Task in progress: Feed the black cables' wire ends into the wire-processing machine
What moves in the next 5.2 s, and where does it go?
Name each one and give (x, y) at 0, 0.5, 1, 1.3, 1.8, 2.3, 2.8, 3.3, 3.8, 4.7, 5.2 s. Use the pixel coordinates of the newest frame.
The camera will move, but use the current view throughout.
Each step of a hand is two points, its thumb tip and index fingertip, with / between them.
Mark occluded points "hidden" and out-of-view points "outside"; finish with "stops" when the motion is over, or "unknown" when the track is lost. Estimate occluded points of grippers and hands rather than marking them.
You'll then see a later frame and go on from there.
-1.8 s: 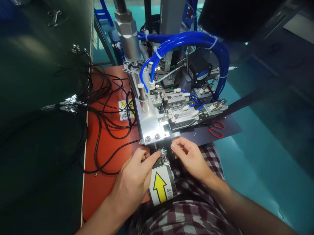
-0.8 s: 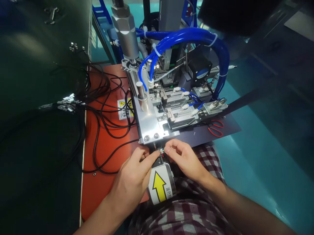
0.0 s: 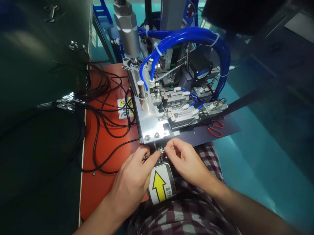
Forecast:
left hand: (149, 161)/(160, 151) (149, 161)/(161, 153) (149, 162)/(160, 152) (149, 162)/(161, 153) (148, 163)/(160, 153) (150, 163)/(161, 153) (149, 161)/(159, 154) (150, 160)/(160, 154) (150, 161)/(160, 155) (149, 160)/(160, 154) (143, 163)/(156, 152)
right hand: (166, 147)/(168, 155) (165, 147)/(168, 154) (168, 148)/(169, 155) (166, 146)/(167, 151) (166, 148)/(167, 153) (164, 148)/(163, 152) (163, 146)/(166, 153) (163, 155)/(165, 162) (165, 149)/(168, 155) (164, 144)/(168, 154) (164, 148)/(168, 155)

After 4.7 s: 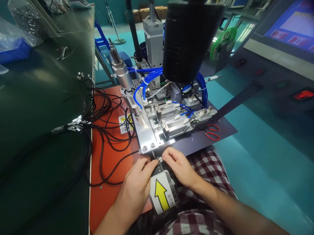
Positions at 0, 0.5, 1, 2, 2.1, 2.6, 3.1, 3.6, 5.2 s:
left hand: (150, 170)/(159, 163) (145, 174)/(156, 162) (146, 175)/(156, 162) (150, 173)/(159, 163) (150, 172)/(159, 163) (150, 172)/(160, 161) (148, 175)/(156, 163) (148, 175)/(159, 163) (62, 191)/(74, 182)

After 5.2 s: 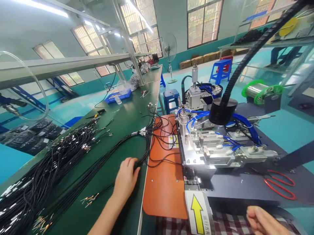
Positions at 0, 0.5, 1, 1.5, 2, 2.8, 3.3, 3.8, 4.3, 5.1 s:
black cable with stripped wire ends: (143, 159) (143, 161) (159, 170) (157, 192) (154, 183) (156, 180) (157, 179) (157, 180) (157, 181) (161, 177)
left hand: (140, 165)/(143, 164) (139, 173)/(141, 167) (173, 191)/(177, 186) (178, 203)/(181, 189) (205, 196)/(207, 198) (206, 198)/(214, 190) (209, 192)/(208, 196) (209, 195)/(211, 199) (208, 198)/(211, 198) (212, 194)/(209, 193)

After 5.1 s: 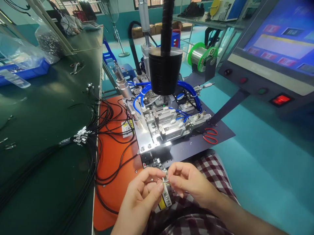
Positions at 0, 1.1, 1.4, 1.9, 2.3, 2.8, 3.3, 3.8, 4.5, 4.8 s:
left hand: (167, 181)/(165, 178) (164, 178)/(162, 172) (163, 175)/(161, 180) (162, 174)/(160, 181) (164, 176)/(161, 183) (165, 176)/(162, 180) (163, 177)/(161, 179) (166, 183)/(163, 183) (168, 185)/(163, 190) (166, 181)/(162, 190)
right hand: (166, 177)/(170, 183) (161, 177)/(164, 185) (161, 178)/(166, 187) (162, 177)/(163, 183) (165, 173)/(166, 179) (167, 176)/(166, 178) (167, 177)/(166, 179) (166, 179)/(168, 181) (163, 181)/(166, 182) (159, 177)/(164, 180)

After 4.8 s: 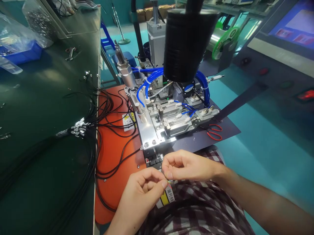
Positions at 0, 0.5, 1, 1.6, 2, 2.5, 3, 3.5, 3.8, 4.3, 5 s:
left hand: (170, 179)/(166, 187) (160, 167)/(158, 176) (162, 169)/(160, 176) (159, 170)/(159, 173) (162, 170)/(160, 178) (161, 172)/(160, 178) (162, 170)/(160, 170) (152, 167)/(162, 159) stops
right hand: (164, 175)/(168, 177) (160, 171)/(164, 173) (160, 170)/(164, 173) (161, 168)/(164, 175) (163, 168)/(166, 174) (164, 171)/(165, 177) (163, 164)/(167, 170) (162, 153)/(168, 160) stops

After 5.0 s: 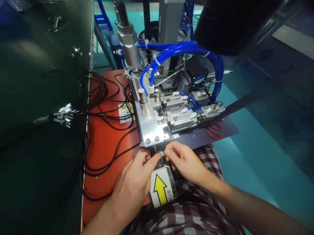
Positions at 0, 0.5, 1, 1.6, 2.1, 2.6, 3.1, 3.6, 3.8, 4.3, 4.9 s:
right hand: (163, 150)/(168, 158) (162, 149)/(168, 160) (163, 150)/(167, 156) (164, 150)/(167, 155) (168, 151)/(169, 157) (166, 151)/(168, 158) (165, 149)/(167, 155) (166, 149)/(168, 156) (167, 149)/(167, 154) (164, 152)/(166, 155) (164, 156)/(165, 161)

